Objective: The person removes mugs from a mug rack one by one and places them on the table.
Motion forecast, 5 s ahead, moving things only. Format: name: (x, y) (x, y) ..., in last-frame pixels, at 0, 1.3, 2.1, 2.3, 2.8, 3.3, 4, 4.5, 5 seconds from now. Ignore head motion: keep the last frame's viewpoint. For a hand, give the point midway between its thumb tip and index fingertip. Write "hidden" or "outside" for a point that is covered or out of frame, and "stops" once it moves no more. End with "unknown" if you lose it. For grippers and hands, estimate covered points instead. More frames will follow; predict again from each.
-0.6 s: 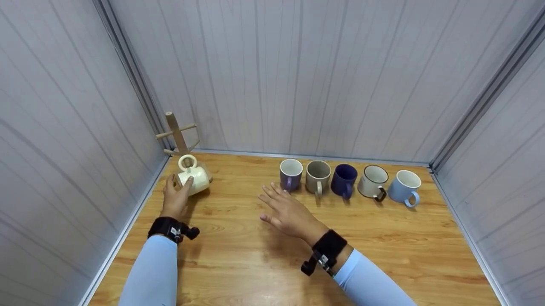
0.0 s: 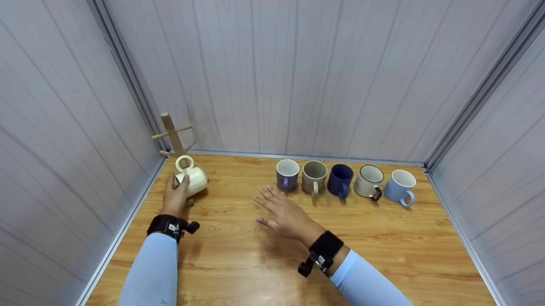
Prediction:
cream mug: (192, 179) (244, 181) (274, 191) (281, 182) (286, 176) (288, 174) (257, 159) (246, 160) (250, 170)
left hand: (175, 173) (243, 174) (276, 187) (276, 177) (271, 179) (276, 185) (248, 171) (241, 172) (246, 180)
right hand: (253, 206) (276, 186) (280, 179) (285, 177) (291, 174) (292, 176) (293, 179) (291, 187) (295, 188)

